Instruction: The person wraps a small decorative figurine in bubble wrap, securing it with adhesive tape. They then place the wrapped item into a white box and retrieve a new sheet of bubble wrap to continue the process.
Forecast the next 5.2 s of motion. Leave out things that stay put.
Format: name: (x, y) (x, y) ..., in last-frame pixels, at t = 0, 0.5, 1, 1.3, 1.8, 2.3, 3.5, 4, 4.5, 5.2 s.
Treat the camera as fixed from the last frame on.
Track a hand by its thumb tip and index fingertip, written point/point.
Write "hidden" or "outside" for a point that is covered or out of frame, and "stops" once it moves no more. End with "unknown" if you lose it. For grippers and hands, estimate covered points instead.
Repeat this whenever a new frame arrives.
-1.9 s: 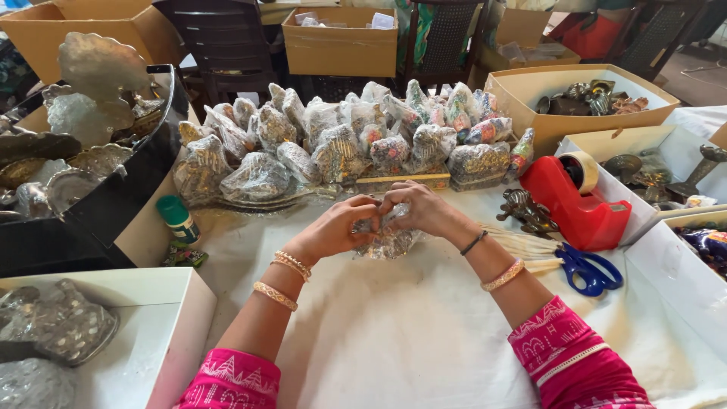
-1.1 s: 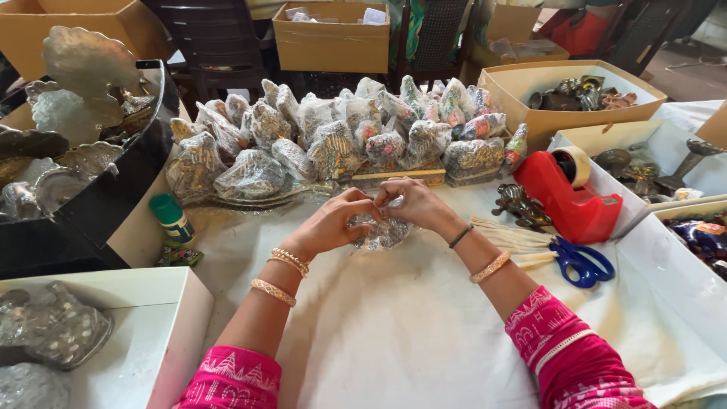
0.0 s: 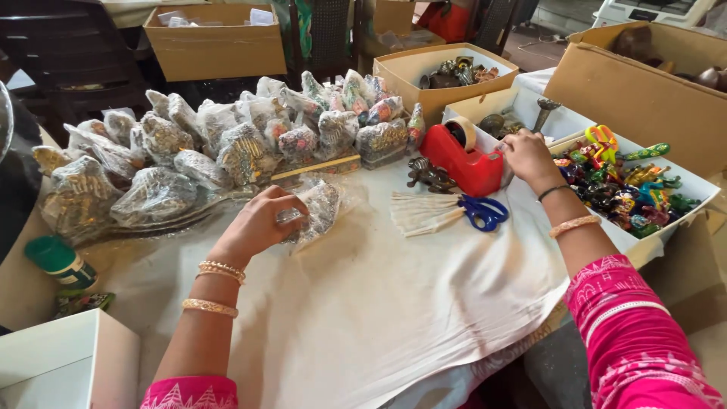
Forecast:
strip of clear tape: hidden (482, 145) (487, 136) (495, 156) (501, 182) (317, 206) hidden hidden hidden hidden
left hand: (304, 224)/(304, 213) (306, 225)/(304, 213) (303, 225)/(304, 213) (302, 225)/(304, 213) (305, 223)/(303, 212) (303, 227)/(306, 212) (309, 232)/(310, 211) (312, 230)/(311, 209) (309, 226)/(298, 190) (300, 214)/(302, 200)
right hand: (503, 145)/(503, 146) (489, 145)/(492, 145) (497, 134)/(501, 134) (502, 156)/(508, 152) (502, 181)/(499, 179) (322, 213)/(330, 207) (313, 223)/(317, 199) (328, 211)/(322, 196) (313, 211)/(305, 201) (315, 198)/(319, 192)

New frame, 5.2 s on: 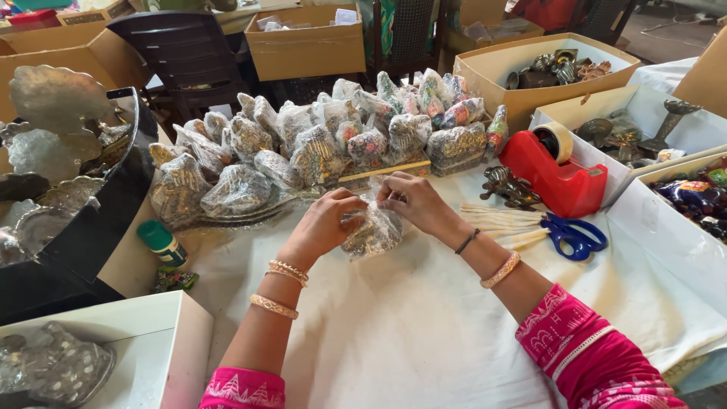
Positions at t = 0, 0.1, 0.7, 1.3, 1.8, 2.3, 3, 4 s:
left hand: (362, 221)/(366, 206) (360, 220)/(365, 207) (363, 221)/(371, 212) (359, 206)/(356, 193) (367, 214)/(358, 205) (370, 217)/(369, 199) (370, 216)/(376, 205) (369, 217)/(377, 206)
right hand: (379, 205)/(384, 199) (378, 201)/(383, 197) (375, 205)/(378, 199) (370, 223)/(373, 206) (377, 211)/(373, 204) (405, 176)/(401, 174) (399, 217)/(402, 213) (410, 187)/(411, 180)

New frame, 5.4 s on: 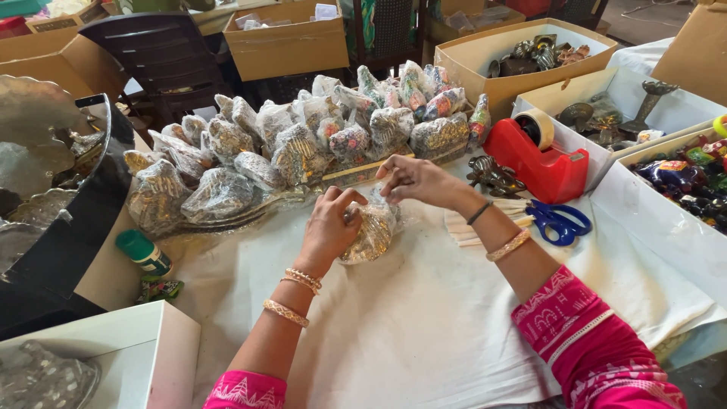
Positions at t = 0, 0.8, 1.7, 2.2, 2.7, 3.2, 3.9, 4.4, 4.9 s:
left hand: (356, 215)/(363, 202) (353, 212)/(360, 200) (351, 212)/(358, 198) (351, 215)/(357, 199) (353, 215)/(356, 192) (354, 214)/(355, 187) (356, 212)/(353, 186) (357, 212)/(356, 197) (360, 212)/(357, 181)
right hand: (389, 195)/(381, 179) (379, 200)/(381, 198) (409, 221)/(416, 213) (400, 216)/(398, 202) (389, 217)/(372, 186) (374, 211)/(377, 201) (365, 207)/(364, 196) (368, 208)/(368, 201) (370, 213)/(367, 207)

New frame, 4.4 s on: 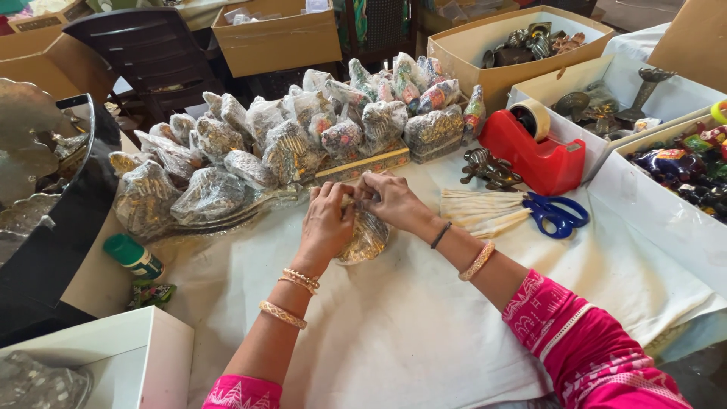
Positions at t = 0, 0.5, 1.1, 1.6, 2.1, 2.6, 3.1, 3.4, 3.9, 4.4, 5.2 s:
bubble-wrapped golden figurine: (365, 236) (364, 235) (357, 231) (358, 230) (358, 231) (355, 223) (358, 225) stops
strip of clear tape: hidden hidden hidden hidden hidden hidden hidden (555, 134) (564, 129) (572, 154) (405, 211)
left hand: (350, 208)/(349, 193) (353, 208)/(350, 177) (354, 207)/(347, 188) stops
right hand: (362, 203)/(362, 197) (364, 208)/(361, 203) (364, 209)/(368, 204) (363, 208)/(366, 204) (365, 209)/(367, 202) (469, 141)/(465, 140) (563, 130)/(566, 129) (561, 135)/(568, 134) (570, 133)/(573, 128) (571, 151)/(577, 151) (403, 201)/(410, 198)

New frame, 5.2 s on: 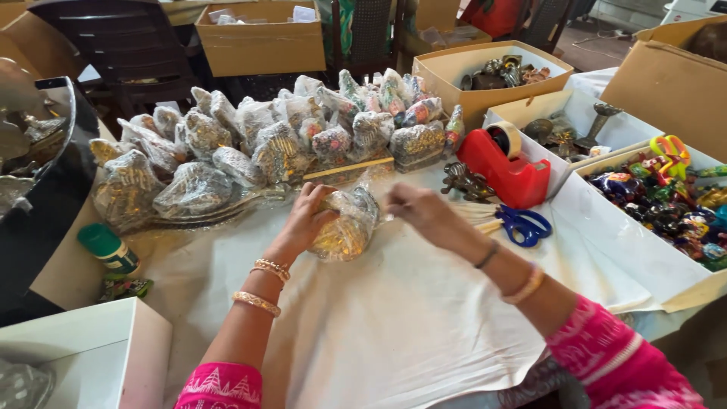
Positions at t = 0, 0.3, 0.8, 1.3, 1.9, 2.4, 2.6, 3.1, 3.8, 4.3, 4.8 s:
bubble-wrapped golden figurine: (345, 225) (340, 232) (339, 237) (343, 237) (340, 235) (337, 233) (335, 235) (342, 239) (328, 238) stops
strip of clear tape: (389, 216) (337, 199) hidden hidden hidden hidden hidden hidden hidden hidden hidden
left hand: (337, 215)/(335, 192) (336, 215)/(335, 191) (331, 215)/(337, 203) (350, 222)/(337, 193) (342, 220)/(336, 195) (340, 217)/(330, 198) (338, 220)/(329, 201) (328, 224)/(343, 198) (338, 229)/(361, 202) (336, 227)/(354, 193) (337, 229)/(357, 205)
right hand: (387, 206)/(393, 204) (347, 208)/(347, 204) (345, 215)/(338, 206) (346, 213)/(349, 197) (348, 214)/(347, 200) (368, 185)/(367, 186) (363, 195)/(369, 175) (371, 194)/(371, 189) (362, 212)/(367, 206) (361, 204)/(364, 189) (366, 205)/(371, 191)

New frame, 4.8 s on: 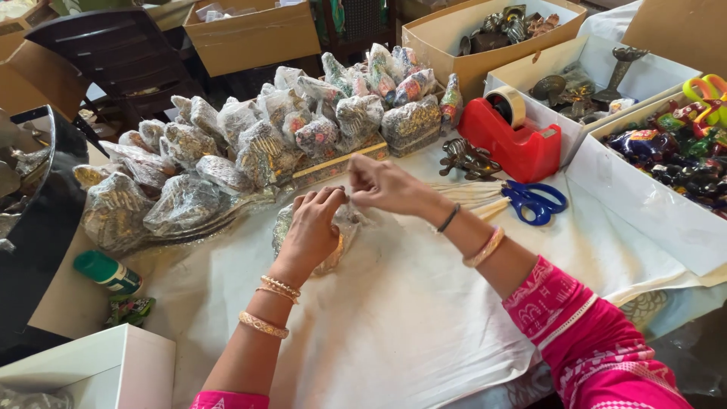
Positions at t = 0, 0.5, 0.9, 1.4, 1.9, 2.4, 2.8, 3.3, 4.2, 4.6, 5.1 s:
left hand: (329, 228)/(345, 200) (331, 225)/(346, 198) (336, 217)/(341, 195) (334, 216)/(339, 195) (337, 226)/(334, 195) (340, 225)/(334, 195) (340, 222)/(333, 197) (336, 217)/(335, 198) (340, 224)/(337, 216) (336, 198)/(341, 182) (331, 199)/(335, 195)
right hand: (356, 200)/(360, 184) (364, 212)/(369, 213) (367, 212)/(370, 200) (363, 231)/(356, 212) (344, 222)/(337, 187) (347, 213)/(349, 203) (347, 223)/(339, 205) (345, 214)/(341, 197) (340, 205)/(344, 198) (341, 208)/(349, 200) (355, 208)/(352, 193)

